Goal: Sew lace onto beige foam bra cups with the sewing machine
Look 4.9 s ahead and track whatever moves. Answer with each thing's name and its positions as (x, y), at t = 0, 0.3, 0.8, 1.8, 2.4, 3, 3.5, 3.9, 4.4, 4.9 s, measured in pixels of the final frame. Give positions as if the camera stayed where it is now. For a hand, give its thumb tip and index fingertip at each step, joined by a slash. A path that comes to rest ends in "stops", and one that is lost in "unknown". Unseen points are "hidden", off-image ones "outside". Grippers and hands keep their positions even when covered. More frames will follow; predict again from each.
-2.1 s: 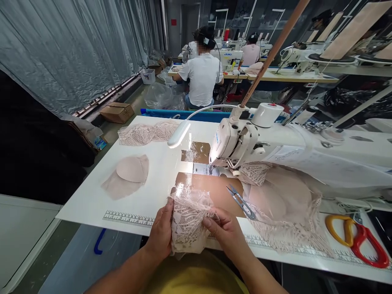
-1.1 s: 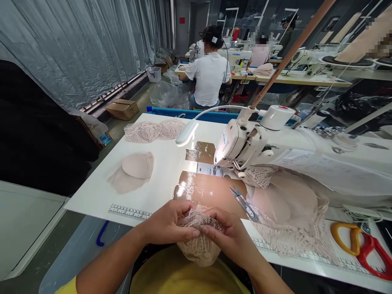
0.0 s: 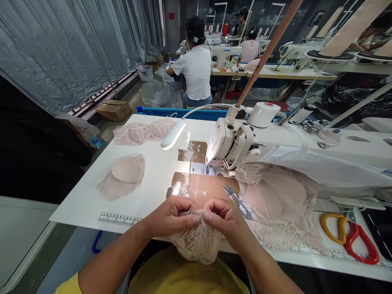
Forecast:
beige foam bra cup with lace: (197, 237) (185, 208) (189, 174) (188, 169) (189, 165) (196, 208) (193, 204) (191, 198) (187, 186) (187, 185)
left hand: (202, 219)/(197, 225) (174, 181)/(172, 187) (206, 184)/(207, 190) (207, 176)/(210, 176) (197, 173)/(204, 168) (202, 194)/(207, 186) (202, 186)/(207, 175) (198, 184)/(208, 173) (199, 186)/(197, 191) (196, 190)/(201, 193)
right hand: (202, 212)/(207, 220) (219, 197)/(217, 199) (219, 184)/(209, 184) (218, 186)/(205, 177) (219, 187)/(206, 180) (219, 186)/(206, 180) (216, 184)/(207, 181) (216, 183)/(207, 177) (222, 186)/(211, 185) (219, 210)/(207, 203)

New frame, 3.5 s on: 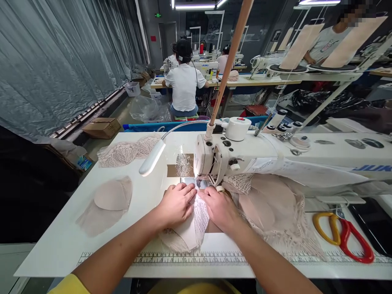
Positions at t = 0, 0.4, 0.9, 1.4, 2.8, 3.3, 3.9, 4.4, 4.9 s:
beige foam bra cup with lace: (187, 225) (184, 218) (178, 205) (178, 204) (179, 204) (178, 188) (173, 180) (171, 180) (183, 214)
left hand: (194, 204)/(198, 190) (189, 201)/(199, 188) (190, 204)/(189, 210) (187, 210)/(193, 212) (188, 206)/(198, 199) (188, 193)/(198, 184) (190, 191)/(198, 187) (187, 188)/(196, 182) (193, 194)/(197, 192)
right hand: (208, 199)/(199, 196) (208, 197)/(199, 192) (214, 200)/(202, 200) (214, 228)/(201, 222) (215, 217)/(204, 218) (209, 202)/(200, 200) (210, 200)/(197, 189) (208, 197)/(197, 191) (207, 200)/(197, 198)

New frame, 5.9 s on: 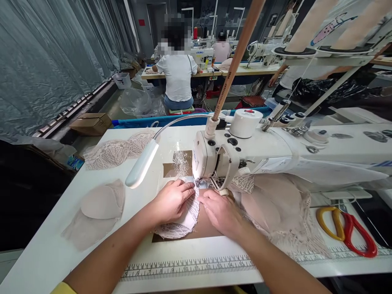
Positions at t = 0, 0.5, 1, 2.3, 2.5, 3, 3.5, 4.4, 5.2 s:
beige foam bra cup with lace: (180, 216) (179, 213) (179, 199) (177, 186) (177, 184) (177, 182) (178, 182) (178, 189) (177, 188)
left hand: (187, 200)/(197, 192) (191, 203)/(199, 194) (190, 200)/(198, 191) (193, 198)/(197, 190) (195, 204)/(197, 195) (191, 202)/(198, 197) (195, 200)/(199, 194) (193, 204)/(190, 205) (191, 204)/(189, 206)
right hand: (208, 202)/(198, 202) (208, 201)/(197, 196) (206, 197)/(197, 191) (208, 198)/(196, 191) (209, 197)/(197, 192) (208, 199)/(197, 192) (208, 198)/(197, 190) (210, 202)/(200, 201) (207, 207)/(194, 201)

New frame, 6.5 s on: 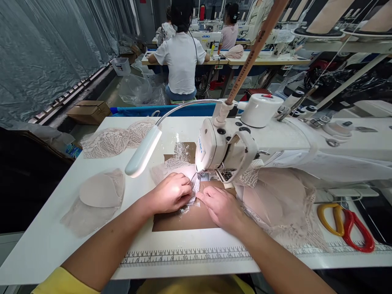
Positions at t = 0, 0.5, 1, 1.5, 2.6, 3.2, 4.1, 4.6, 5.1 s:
beige foam bra cup with lace: (179, 180) (178, 180) (178, 180) (176, 178) (176, 175) (176, 174) (172, 162) (164, 156) (164, 159)
beige foam bra cup with mesh and lace: (97, 198) (97, 198) (97, 198) (97, 198) (97, 198) (97, 198) (97, 198) (97, 198) (93, 206)
left hand: (193, 195)/(189, 198) (193, 197)/(196, 197) (191, 199)/(196, 199) (196, 195)/(200, 191) (195, 193)/(199, 187) (195, 194)/(200, 192) (188, 178)/(193, 173) (179, 171)/(184, 162) (92, 190)/(87, 187)
right hand: (207, 199)/(196, 196) (210, 200)/(199, 199) (210, 200)/(199, 200) (211, 202)/(199, 200) (213, 191)/(201, 182) (213, 197)/(200, 191) (212, 192)/(200, 186) (211, 191)/(202, 191) (212, 191)/(203, 193)

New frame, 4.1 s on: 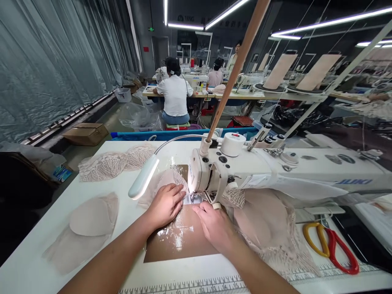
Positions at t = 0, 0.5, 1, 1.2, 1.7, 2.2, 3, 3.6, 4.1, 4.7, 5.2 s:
beige foam bra cup with lace: (167, 185) (159, 179) stops
beige foam bra cup with mesh and lace: (87, 226) (87, 226) (83, 234) (91, 267) (183, 248) (184, 250) (182, 243) (185, 240) (185, 233) (176, 229) (175, 227)
left hand: (182, 201)/(186, 195) (173, 193)/(178, 185) (84, 216)/(78, 212) (89, 244)/(77, 254) (176, 230)/(190, 211) (175, 217)/(166, 229) (188, 226)/(192, 216) (192, 230)/(194, 209) (191, 226)/(195, 201) (187, 227)/(191, 217) (186, 224)/(191, 213)
right hand: (205, 215)/(193, 209) (204, 214)/(195, 213) (204, 214)/(196, 215) (204, 214)/(196, 215) (194, 237)/(192, 240) (196, 225)/(193, 224) (195, 227)/(200, 233) (197, 219)/(192, 210) (199, 213)/(194, 207) (204, 211)/(195, 207) (203, 216)/(193, 215)

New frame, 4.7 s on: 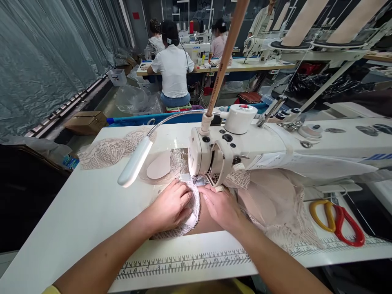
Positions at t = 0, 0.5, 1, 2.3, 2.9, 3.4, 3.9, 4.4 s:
beige foam bra cup with mesh and lace: (179, 211) (178, 209) (175, 204) (175, 193) (175, 189) (174, 184) (175, 182) (175, 181)
left hand: (190, 208)/(194, 199) (189, 206)/(193, 195) (188, 200)/(198, 195) (186, 194)/(196, 188) (186, 192)/(194, 182) (189, 203)/(195, 193) (192, 200)/(197, 188) (192, 200)/(196, 186)

